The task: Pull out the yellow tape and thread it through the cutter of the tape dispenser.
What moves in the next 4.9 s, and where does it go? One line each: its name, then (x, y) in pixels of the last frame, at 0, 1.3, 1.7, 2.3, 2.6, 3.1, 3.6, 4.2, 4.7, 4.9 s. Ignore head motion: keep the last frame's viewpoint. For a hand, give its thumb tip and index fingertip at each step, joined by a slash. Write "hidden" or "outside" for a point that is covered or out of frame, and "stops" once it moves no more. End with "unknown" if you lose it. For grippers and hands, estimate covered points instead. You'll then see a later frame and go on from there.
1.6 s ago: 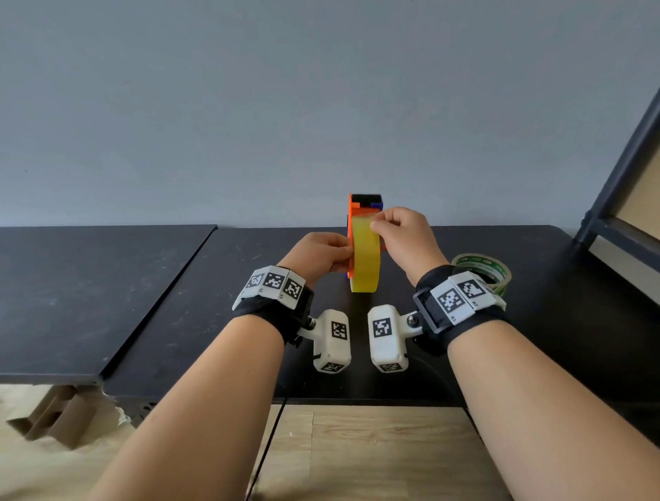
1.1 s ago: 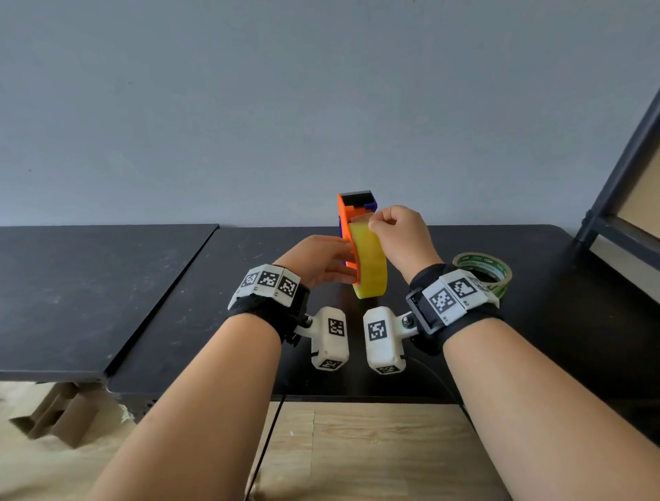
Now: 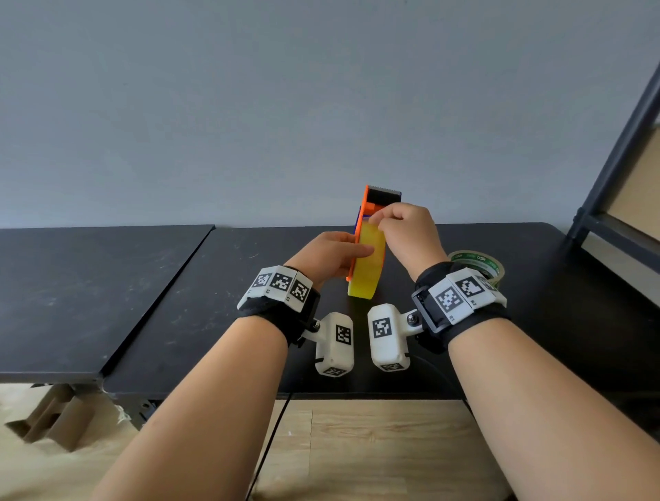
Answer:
orange and blue tape dispenser with yellow tape: (370, 243) (373, 248) (374, 250) (377, 244) (377, 247) (378, 248) (373, 256) (368, 259) stops
left hand: (371, 250)/(373, 250) (376, 230)/(365, 242) (367, 220)/(356, 248) (375, 253)/(359, 225) (372, 254)/(364, 224) (380, 252)/(367, 223) (384, 254)/(364, 237) (373, 263)/(363, 236) (371, 264)/(358, 239) (371, 265)/(359, 240)
right hand: (389, 221)/(368, 222) (405, 212)/(407, 224) (418, 203)/(420, 217) (405, 201)/(404, 222) (408, 199)/(407, 222) (419, 200)/(417, 220) (423, 203)/(421, 223) (407, 224)/(408, 228) (403, 232)/(399, 228) (401, 232)/(398, 230)

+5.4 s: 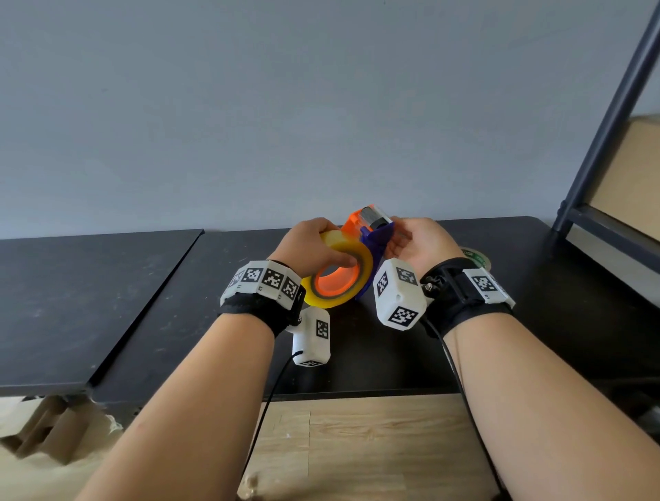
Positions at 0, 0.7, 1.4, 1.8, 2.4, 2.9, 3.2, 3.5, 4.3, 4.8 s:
orange and blue tape dispenser with yellow tape: (350, 257) (352, 256) (362, 247) (361, 239) (353, 239) (353, 238) (354, 238) (354, 238) (346, 235) (338, 249)
left hand: (356, 260)/(343, 234) (355, 263)/(353, 232) (353, 227)/(373, 202) (358, 207)/(348, 198) (320, 185)/(323, 184) (316, 190)/(323, 190) (320, 193)/(326, 193) (320, 195)/(325, 194) (304, 205)/(315, 203) (303, 238)/(313, 249)
right hand: (388, 223)/(382, 228) (388, 270)/(365, 243) (380, 275)/(369, 260) (373, 260)/(375, 253) (346, 236)/(349, 247) (346, 230)/(349, 244) (348, 227)/(351, 243) (349, 227)/(350, 241) (349, 238)/(348, 238) (339, 255)/(341, 250)

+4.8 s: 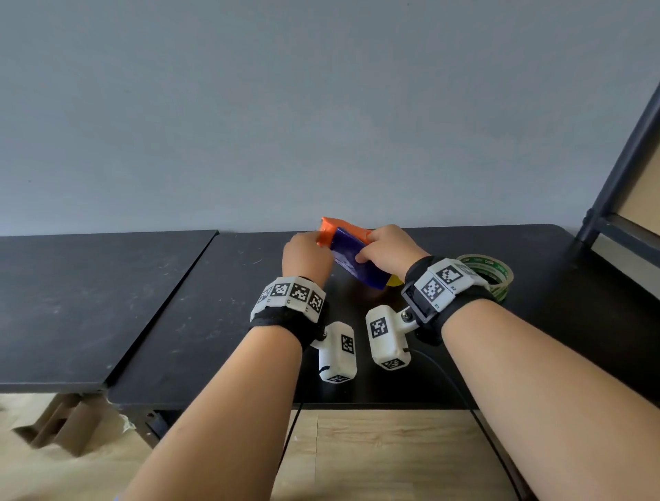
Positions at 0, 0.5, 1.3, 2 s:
orange and blue tape dispenser with yellow tape: (355, 254) (346, 264) (372, 268) (372, 266)
green-printed tape roll: (485, 276) (485, 276) (485, 276) (446, 259)
left hand: (319, 242)/(328, 254) (318, 270)/(324, 273) (334, 269)/(339, 247) (351, 273)/(358, 246)
right hand: (356, 260)/(357, 256) (353, 273)/(365, 271) (427, 258)/(423, 242) (431, 273)/(421, 253)

